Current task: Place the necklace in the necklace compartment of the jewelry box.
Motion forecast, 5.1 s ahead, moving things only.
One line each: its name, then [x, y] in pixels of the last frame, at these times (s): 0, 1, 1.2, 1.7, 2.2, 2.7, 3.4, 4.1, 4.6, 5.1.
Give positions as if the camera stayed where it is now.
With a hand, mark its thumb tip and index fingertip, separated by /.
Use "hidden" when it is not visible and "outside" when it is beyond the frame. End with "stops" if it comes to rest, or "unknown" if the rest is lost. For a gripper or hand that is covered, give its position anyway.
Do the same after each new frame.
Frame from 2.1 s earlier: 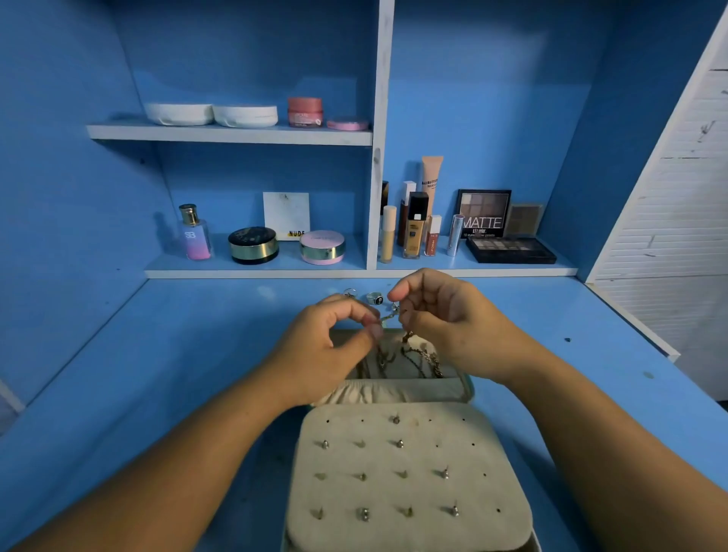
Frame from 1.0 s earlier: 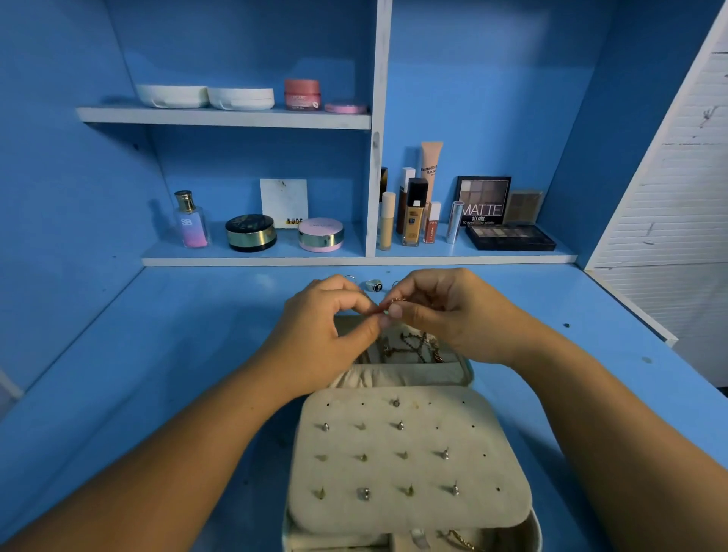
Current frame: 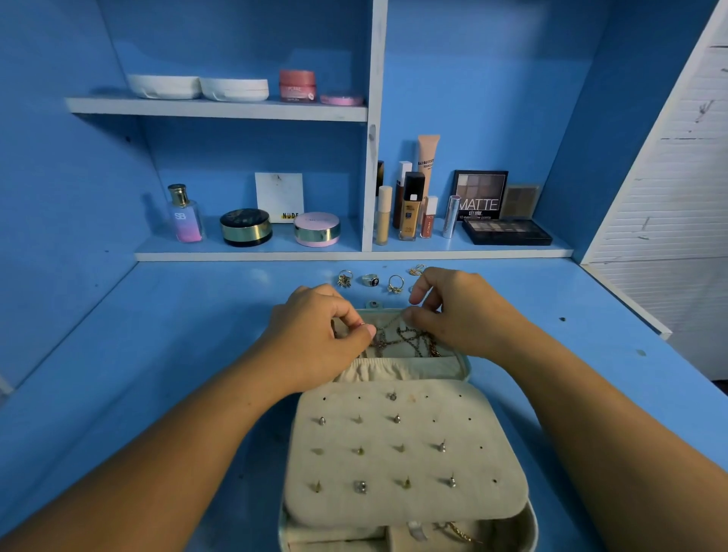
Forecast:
thin delicate chain necklace: [416, 270] [416, 270] [416, 270] [416, 270] [416, 270] [416, 270] [416, 270] [416, 270] [411, 269] [392, 274]
left hand: [376, 322]/[363, 338] [380, 323]/[368, 339] [377, 320]/[364, 336] [381, 330]/[366, 344] [392, 328]/[385, 337] [389, 373]/[381, 356] [380, 362]/[376, 359] [381, 350]/[374, 293] stops
right hand: [405, 310]/[415, 304] [410, 316]/[409, 313] [407, 315]/[412, 313] [418, 321]/[401, 323] [393, 352]/[389, 348] [411, 345]/[401, 331] [398, 365]/[401, 353] [442, 263]/[432, 257] [416, 268]/[422, 269] [401, 264]/[404, 268]

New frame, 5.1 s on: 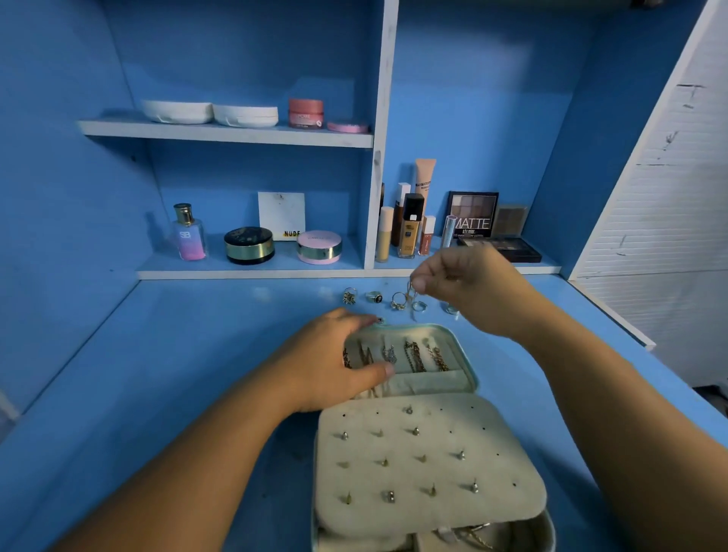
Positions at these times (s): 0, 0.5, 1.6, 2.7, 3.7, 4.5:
thin delicate chain necklace: [409, 295] [399, 336] [410, 327] [424, 353] [442, 366] [450, 374]
left hand: [395, 364]/[378, 307] [404, 355]/[396, 330] [369, 327]/[367, 336] [407, 366]/[397, 368] [400, 384]/[387, 378] [394, 374]/[387, 378]
right hand: [411, 283]/[414, 287] [389, 323]/[396, 327] [429, 305]/[435, 315] [431, 336]/[426, 335] [432, 349]/[424, 351] [432, 389]/[438, 380]

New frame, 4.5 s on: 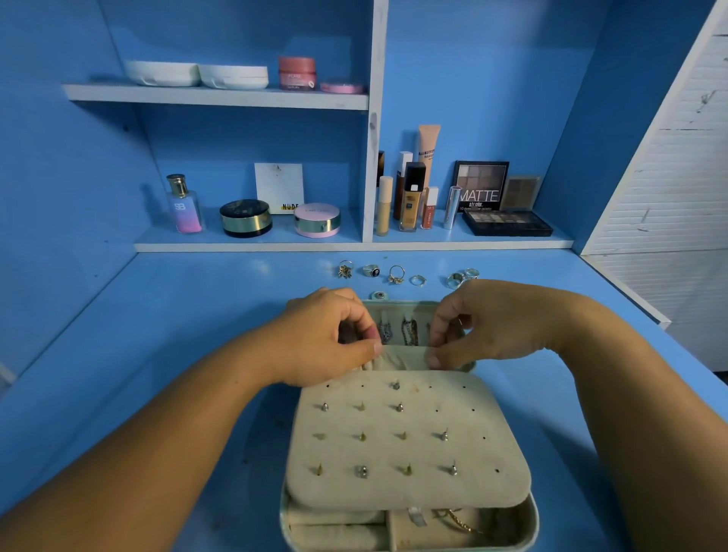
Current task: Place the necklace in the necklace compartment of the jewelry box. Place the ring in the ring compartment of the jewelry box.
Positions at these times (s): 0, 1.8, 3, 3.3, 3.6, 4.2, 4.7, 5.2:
teal jewelry box with hinged earring panel: [405, 427] [399, 424] [402, 415] [401, 418] [400, 419] [404, 407] [405, 411] [410, 423]
green gem earring: hidden hidden [323, 432] [323, 432] [323, 432] [323, 432] [323, 432] [328, 408]
left hand: [383, 346]/[376, 350] [367, 342]/[359, 296] [336, 319]/[309, 328] [337, 310]/[333, 316] [349, 311]/[346, 307] [354, 317]/[356, 310] [352, 305]/[359, 290] [345, 297]/[361, 284]
right hand: [421, 362]/[429, 353] [470, 483]/[385, 384] [401, 304]/[400, 302] [414, 306]/[429, 319] [408, 298]/[418, 316] [430, 288]/[443, 304] [409, 286]/[414, 290] [310, 418]/[298, 403]

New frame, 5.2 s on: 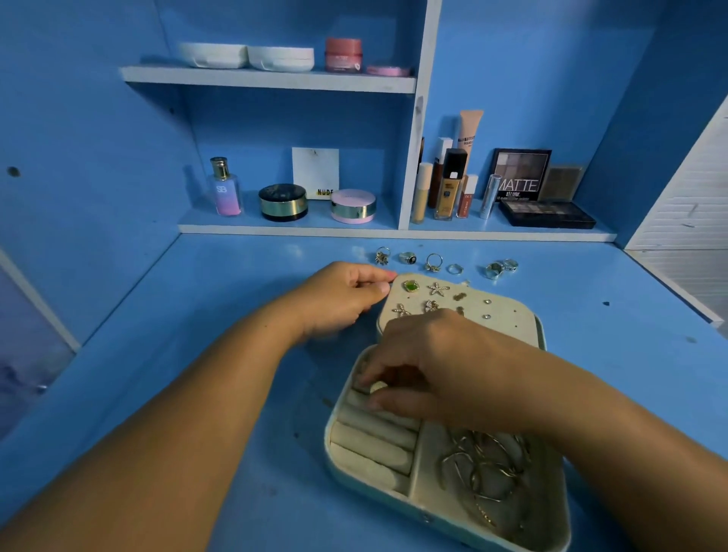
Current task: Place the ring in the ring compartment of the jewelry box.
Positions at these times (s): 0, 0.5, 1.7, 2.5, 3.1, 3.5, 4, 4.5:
green gem earring: [377, 389] [418, 295] [411, 294] hidden hidden hidden hidden hidden
left hand: [386, 283]/[401, 271] [390, 280]/[405, 275] [404, 287]/[404, 269] [392, 359]/[364, 339] [363, 359]/[347, 368] [374, 360]/[346, 367] [363, 363]/[348, 369] [372, 355]/[346, 362]
right hand: [362, 398]/[348, 382] [427, 302]/[413, 293] [492, 244]/[475, 240] [473, 277]/[467, 285] [438, 308]/[425, 305] [420, 321]/[412, 320] [448, 328]/[437, 335] [487, 278]/[475, 280]

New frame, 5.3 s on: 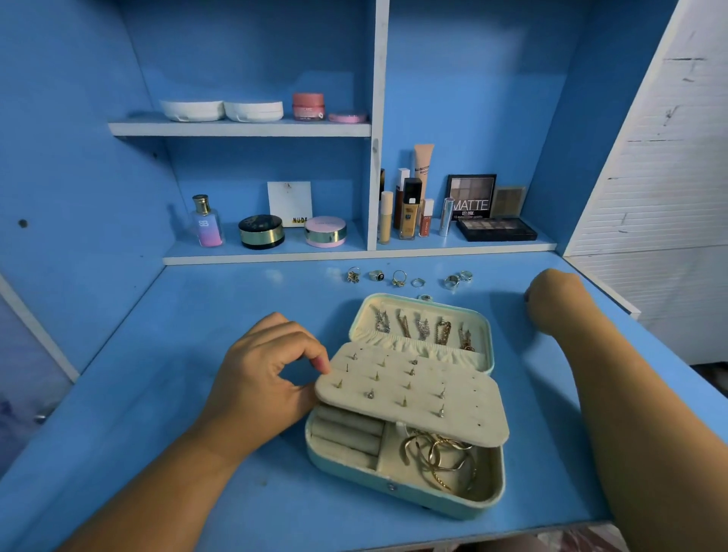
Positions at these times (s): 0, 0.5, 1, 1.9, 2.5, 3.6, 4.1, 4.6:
teal jewelry box with hinged earring panel: [409, 402] [410, 402] [409, 401] [411, 403] [411, 404] [408, 414] stops
left hand: [344, 364]/[320, 369] [351, 365]/[320, 370] [343, 366]/[319, 371] [344, 360]/[320, 365] [347, 357]/[320, 361] [341, 352]/[323, 354] [333, 347]/[327, 348] [336, 344]/[332, 345]
right hand: [540, 298]/[539, 303] [525, 304]/[510, 301] [517, 299]/[500, 298] [408, 346]/[409, 346] [402, 337]/[403, 342] [349, 340]/[348, 351] [363, 332]/[351, 346] [363, 331]/[351, 344]

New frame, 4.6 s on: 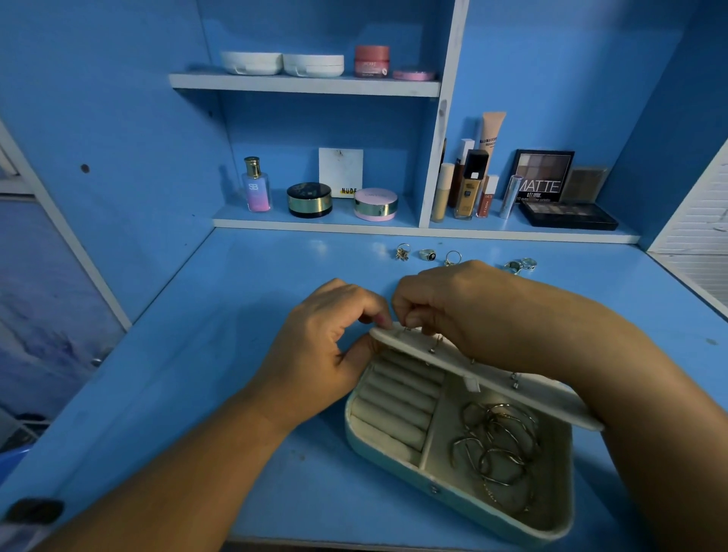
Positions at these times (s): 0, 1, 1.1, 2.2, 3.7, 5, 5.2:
teal jewelry box with hinged earring panel: [461, 412] [461, 412] [461, 412] [463, 413] [464, 412] [472, 402] [465, 393]
green gem earring: hidden hidden hidden hidden hidden [405, 311] [402, 286]
left hand: [386, 322]/[382, 322] [391, 314]/[391, 320] [390, 315]/[391, 322] [396, 320]/[390, 327] [399, 315]/[387, 321] [405, 300]/[389, 291] [382, 287]/[392, 274]
right hand: [418, 312]/[405, 324] [403, 314]/[405, 326] [405, 315]/[405, 327] [406, 322]/[400, 329] [404, 316]/[403, 323] [588, 307]/[520, 300] [547, 277]/[523, 275]

